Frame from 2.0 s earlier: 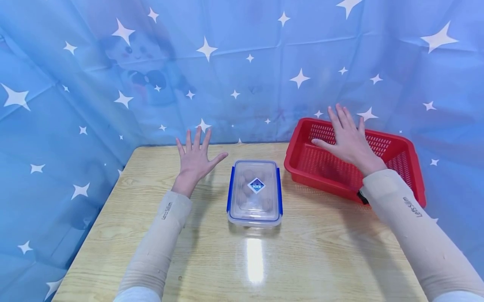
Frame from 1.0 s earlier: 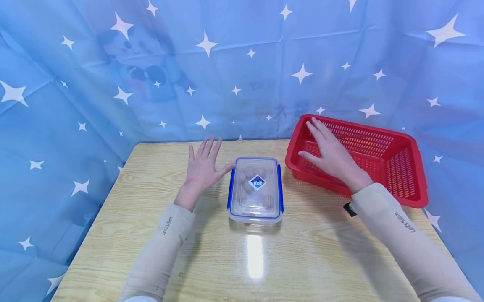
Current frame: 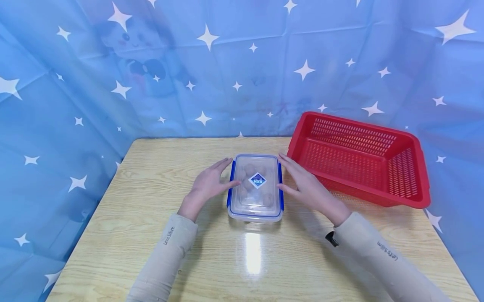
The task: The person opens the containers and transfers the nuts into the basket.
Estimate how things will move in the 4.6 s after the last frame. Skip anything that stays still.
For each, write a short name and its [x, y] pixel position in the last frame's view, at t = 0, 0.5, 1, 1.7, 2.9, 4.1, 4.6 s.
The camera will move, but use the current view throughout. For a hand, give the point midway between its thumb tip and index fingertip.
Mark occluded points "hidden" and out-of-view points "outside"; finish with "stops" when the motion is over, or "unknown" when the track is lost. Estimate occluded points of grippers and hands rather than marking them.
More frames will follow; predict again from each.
right hand: [283, 172] [284, 180] [284, 184] [281, 182] [278, 175] [282, 175] [283, 175]

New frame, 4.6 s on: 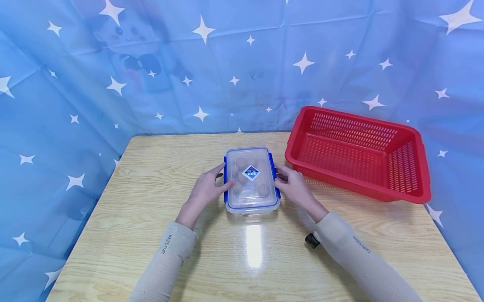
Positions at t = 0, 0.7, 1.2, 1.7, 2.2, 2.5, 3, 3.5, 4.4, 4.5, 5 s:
right hand: [281, 171] [280, 169] [280, 168] [286, 174] [281, 173] [278, 178] [274, 188] unknown

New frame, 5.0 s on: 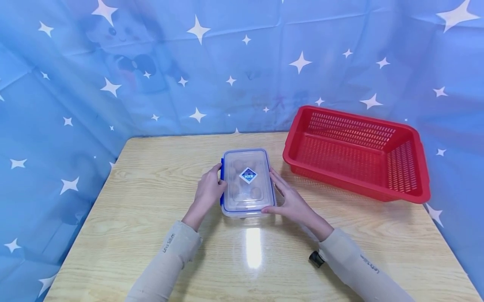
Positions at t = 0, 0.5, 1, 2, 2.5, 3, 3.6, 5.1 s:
right hand: [271, 189] [269, 190] [269, 184] [273, 181] [275, 181] [275, 181] [274, 179] [274, 174]

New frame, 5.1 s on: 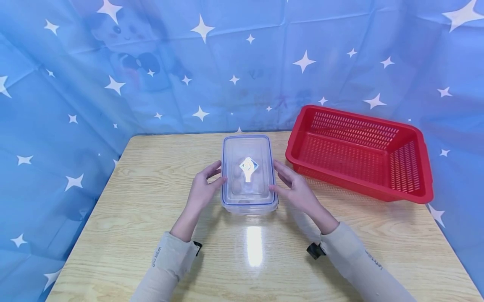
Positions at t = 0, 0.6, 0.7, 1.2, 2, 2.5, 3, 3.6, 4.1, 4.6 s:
clear plastic lid with blue seal: [248, 170] [247, 163] [247, 162] [246, 156] [249, 146] [250, 152] [245, 155] [241, 153] [239, 153] [234, 153]
left hand: [229, 169] [227, 163] [227, 162] [226, 158] [225, 154] [221, 156] [217, 156] [216, 157] [214, 160] [209, 163]
right hand: [277, 173] [277, 167] [277, 166] [278, 160] [286, 150] [289, 153] [284, 158] [278, 163] [274, 164] [270, 166]

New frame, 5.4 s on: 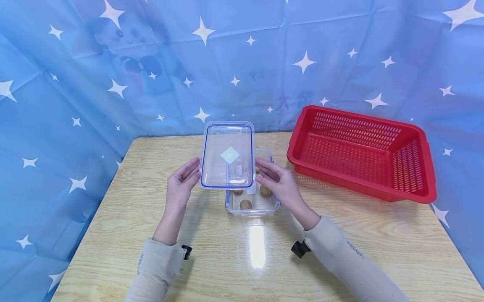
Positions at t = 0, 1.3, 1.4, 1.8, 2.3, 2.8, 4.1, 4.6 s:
clear plastic lid with blue seal: [228, 156] [209, 161] [207, 161] [199, 163] [191, 166] [186, 172] [184, 185] [184, 186]
left hand: [204, 166] [185, 172] [183, 173] [176, 175] [167, 178] [163, 182] [162, 191] [164, 193]
right hand: [263, 169] [242, 171] [240, 171] [232, 174] [222, 177] [213, 186] [204, 196] [205, 197]

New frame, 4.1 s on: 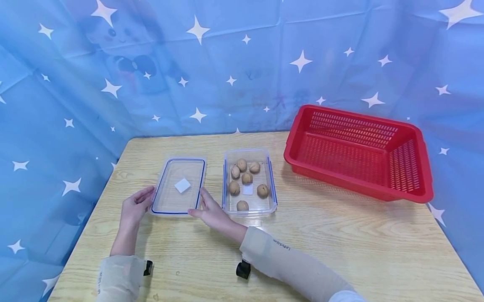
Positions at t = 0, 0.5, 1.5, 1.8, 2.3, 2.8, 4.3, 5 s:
left hand: [158, 192] [160, 194] [161, 186] [167, 181] [184, 175] [203, 176] [233, 191] [235, 193]
right hand: [201, 197] [201, 198] [195, 194] [200, 189] [213, 183] [226, 179] [237, 189] [238, 192]

